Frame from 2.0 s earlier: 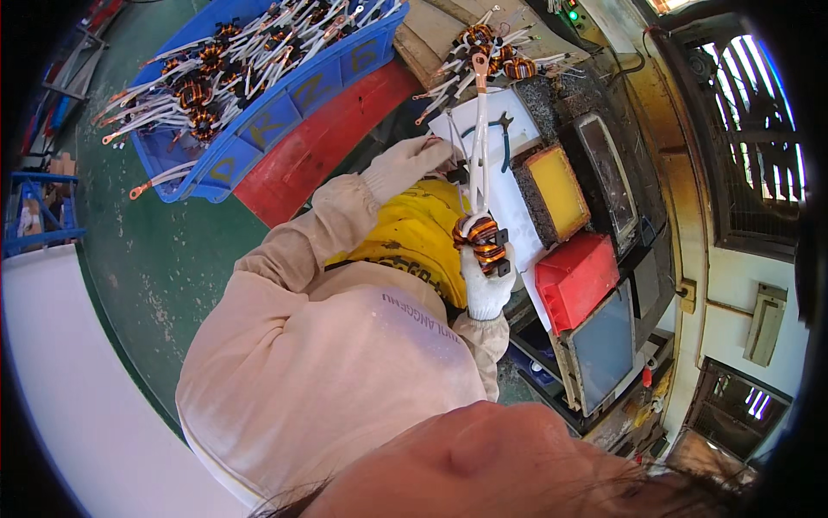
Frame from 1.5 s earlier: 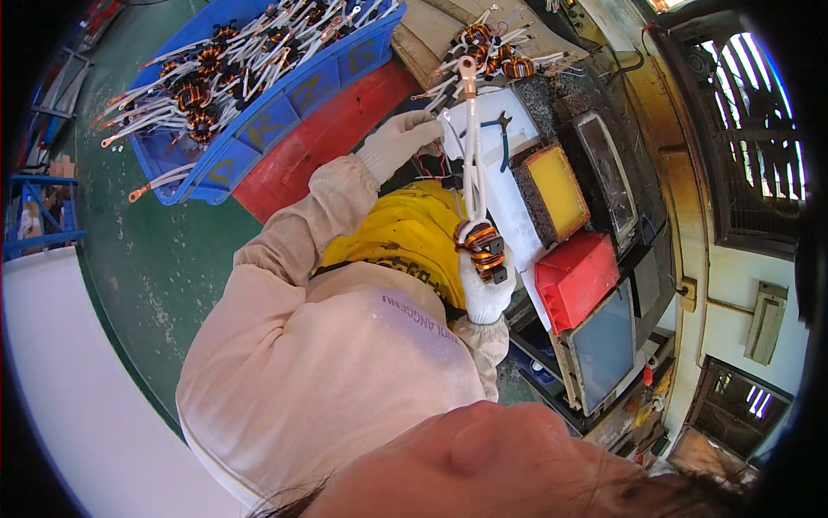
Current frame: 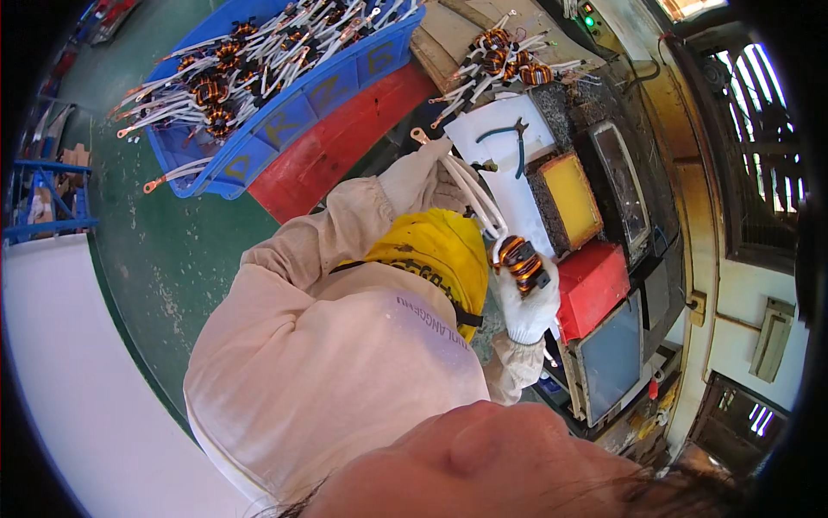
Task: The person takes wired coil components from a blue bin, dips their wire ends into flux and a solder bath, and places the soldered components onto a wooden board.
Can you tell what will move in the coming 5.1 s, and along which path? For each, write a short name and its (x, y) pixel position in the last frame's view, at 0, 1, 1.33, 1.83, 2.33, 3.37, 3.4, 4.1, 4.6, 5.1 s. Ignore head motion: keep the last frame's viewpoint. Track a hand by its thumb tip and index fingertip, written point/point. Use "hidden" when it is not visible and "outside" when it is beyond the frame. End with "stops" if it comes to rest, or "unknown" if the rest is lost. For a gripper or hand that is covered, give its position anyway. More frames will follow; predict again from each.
copper coil with white leads: (520, 263) (621, 287) (595, 289) (591, 285) (621, 278) (618, 274) (619, 275) (625, 273) stops
left hand: (452, 146)/(471, 176) (463, 213)/(469, 230) (555, 236)/(564, 230) (565, 262)/(556, 264) (453, 203)/(466, 225) stops
right hand: (507, 273)/(532, 258) (614, 296)/(633, 286) (585, 303)/(608, 284) (580, 295)/(602, 277) (617, 285)/(633, 277) (615, 279)/(629, 274) (617, 280)/(631, 275) (623, 275)/(633, 278) stops

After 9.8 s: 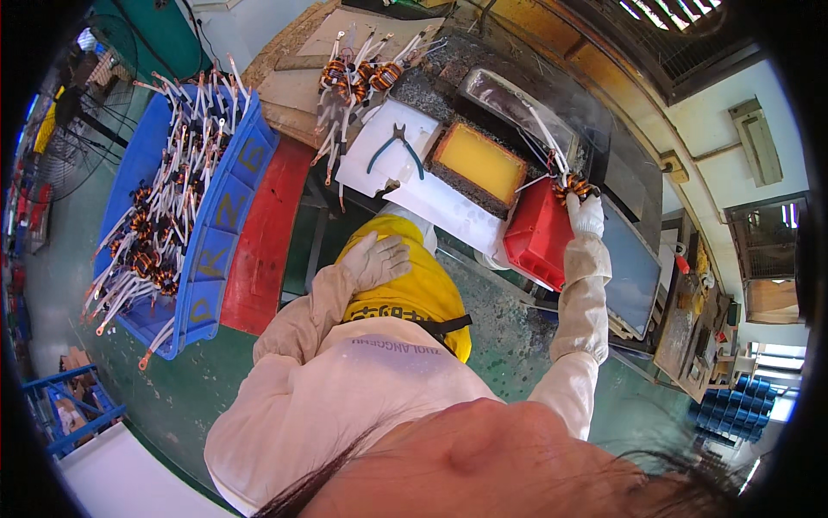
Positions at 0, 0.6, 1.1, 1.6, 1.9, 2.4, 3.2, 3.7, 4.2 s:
left hand: (376, 233)/(403, 239) (375, 233)/(402, 239) (376, 233)/(403, 239) (376, 233)/(403, 239) (377, 233)/(404, 239) (376, 233)/(404, 239) (375, 232)/(400, 238) (382, 234)/(402, 246) (572, 199)/(563, 187)
right hand: (571, 193)/(583, 190) (577, 189)/(575, 203) (577, 186)/(580, 201) (576, 186)/(581, 200) (577, 187)/(581, 201) (579, 189)/(580, 203) (595, 188)/(579, 189) (588, 204)/(573, 193) (585, 203)/(563, 179)

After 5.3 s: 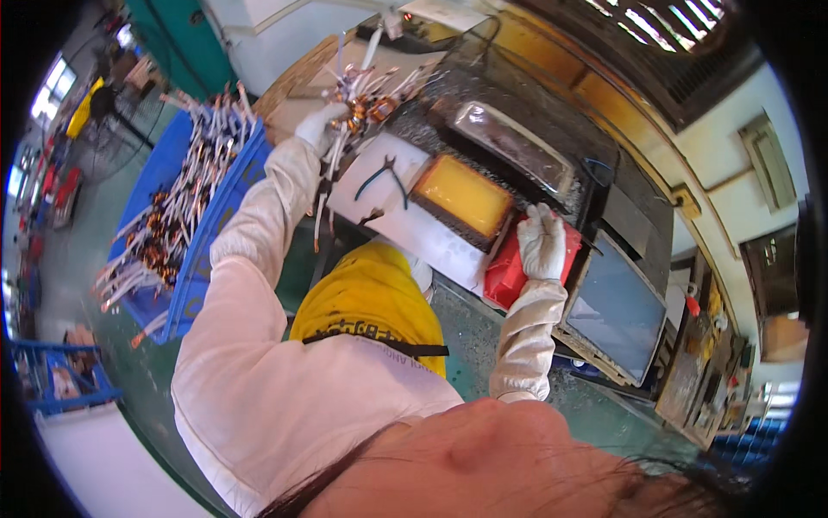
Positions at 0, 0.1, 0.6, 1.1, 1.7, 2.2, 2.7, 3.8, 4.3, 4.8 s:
copper coil with white leads: (347, 114) (310, 113) (303, 120) (303, 124) (304, 126) (303, 127) (300, 126) (322, 124) (310, 124) (310, 124)
left hand: (345, 106)/(349, 103) (314, 116)/(310, 111) (321, 125)/(300, 130) (322, 131)/(310, 133) (326, 139)/(306, 139) (326, 139)/(307, 140) (322, 136)/(306, 138) (322, 143)/(319, 130) (313, 144)/(300, 125) (259, 203)/(259, 195)
right hand: (562, 222)/(546, 208) (563, 220)/(545, 206) (562, 227)/(549, 220) (427, 102)/(423, 97) (391, 99)/(391, 92) (399, 89)/(397, 87) (394, 89)/(400, 87) (422, 262)/(419, 252) (423, 273)/(421, 262) (400, 283)/(396, 274)

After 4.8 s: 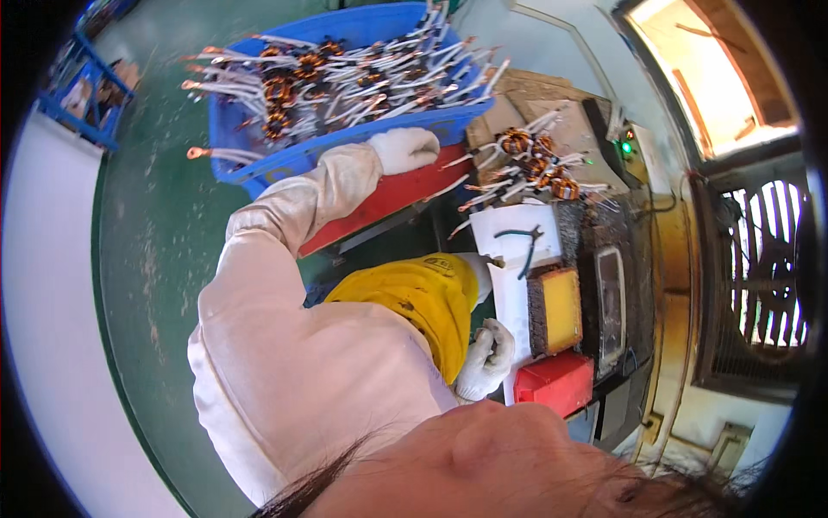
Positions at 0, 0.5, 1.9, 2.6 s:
copper coil with white leads: (235, 155) (235, 155) (393, 159) (485, 297)
left hand: (432, 161)/(434, 152) (295, 143)/(291, 143) (386, 158)/(376, 148) (466, 275)/(479, 257)
right hand: (485, 336)/(489, 328) (476, 332)/(479, 322) (437, 301)/(467, 277) (466, 319)/(470, 316)

